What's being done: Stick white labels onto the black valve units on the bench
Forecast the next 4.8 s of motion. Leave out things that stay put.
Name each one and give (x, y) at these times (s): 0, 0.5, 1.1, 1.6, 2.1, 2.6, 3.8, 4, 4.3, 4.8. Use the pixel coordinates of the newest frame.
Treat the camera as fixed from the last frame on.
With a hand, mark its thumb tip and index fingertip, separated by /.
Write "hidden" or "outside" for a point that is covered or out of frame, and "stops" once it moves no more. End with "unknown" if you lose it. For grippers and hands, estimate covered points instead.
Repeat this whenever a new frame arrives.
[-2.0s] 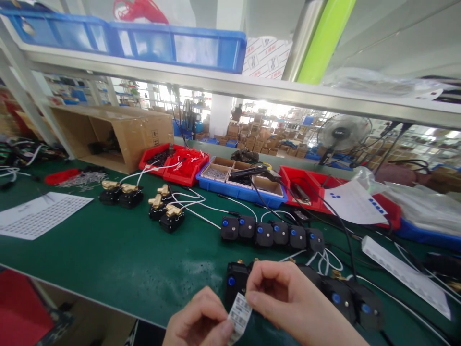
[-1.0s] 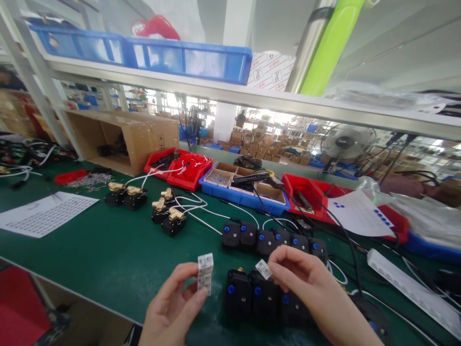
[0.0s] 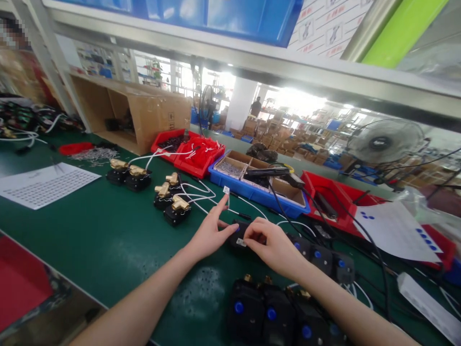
strip of white labels: (227, 195) (229, 197) (229, 198) (230, 198) (230, 199) (238, 208) (265, 185) (270, 181) (284, 195) (270, 199)
small white label: hidden hidden hidden hidden hidden hidden hidden (307, 229) (283, 244) (261, 241)
left hand: (237, 225)/(226, 194) (238, 227)/(229, 195) (238, 226)/(230, 196) (239, 227)/(231, 195) (240, 242)/(232, 198) (233, 210)/(234, 196) unknown
right hand: (248, 240)/(248, 247) (247, 240)/(246, 249) (247, 241)/(246, 249) (247, 241)/(246, 249) (246, 239)/(244, 248) (275, 214)/(269, 212) unknown

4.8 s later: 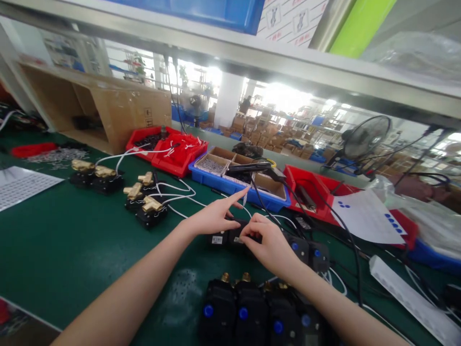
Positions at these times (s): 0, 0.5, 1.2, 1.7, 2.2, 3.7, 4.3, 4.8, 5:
strip of white labels: (246, 195) (245, 196) (243, 195) (243, 193) (255, 216) (286, 173) (274, 203) stops
small white label: hidden hidden hidden hidden hidden (311, 237) (262, 253) stops
left hand: (240, 227)/(249, 189) (240, 227)/(249, 189) (240, 228)/(245, 187) (240, 230)/(243, 186) (261, 205)/(265, 202) (288, 200)/(267, 173) (261, 243)/(276, 197) stops
right hand: (244, 236)/(242, 244) (243, 237)/(241, 244) (244, 237)/(243, 245) (244, 235)/(241, 232) (291, 208)/(285, 207) (316, 238)/(315, 242) (269, 252)/(267, 257) stops

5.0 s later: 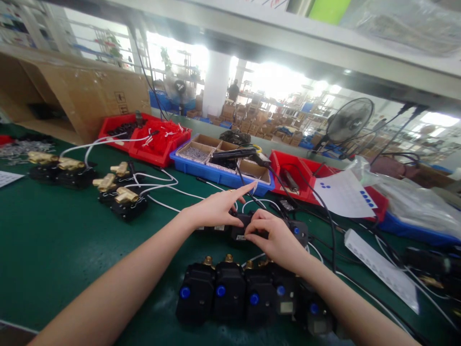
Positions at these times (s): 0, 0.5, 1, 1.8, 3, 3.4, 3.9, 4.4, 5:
strip of white labels: (255, 187) (256, 187) (257, 190) (299, 211) hidden hidden hidden hidden hidden
left hand: (242, 225)/(256, 183) (242, 226)/(257, 183) (251, 218)/(261, 185) (307, 205)/(296, 198) (260, 224)/(273, 188) (261, 224)/(274, 188) (261, 224)/(274, 188) (260, 225)/(273, 190) (264, 224)/(277, 192)
right hand: (248, 235)/(245, 241) (248, 233)/(246, 240) (261, 224)/(265, 221) (326, 206)/(325, 218) (269, 233)/(268, 237) (268, 233)/(266, 237) (267, 233)/(266, 237) (267, 231)/(267, 237) (273, 226)/(277, 221)

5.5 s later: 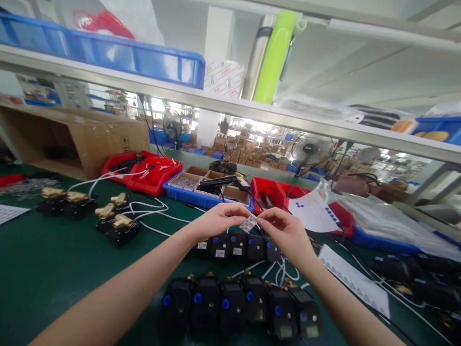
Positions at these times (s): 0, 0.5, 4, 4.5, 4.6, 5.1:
strip of white labels: (249, 223) (251, 227) hidden (58, 115) (75, 131) (145, 231)

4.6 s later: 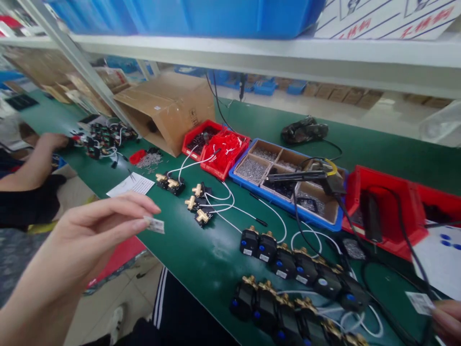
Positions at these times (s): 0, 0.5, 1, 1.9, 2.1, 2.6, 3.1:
strip of white labels: (154, 225) (222, 279) (225, 265) (225, 258) stops
small white label: hidden (354, 312) (338, 307) (329, 294) stops
left hand: (150, 222)/(145, 222) (217, 275)/(214, 277) (225, 268)/(219, 259) (228, 260)/(221, 253) stops

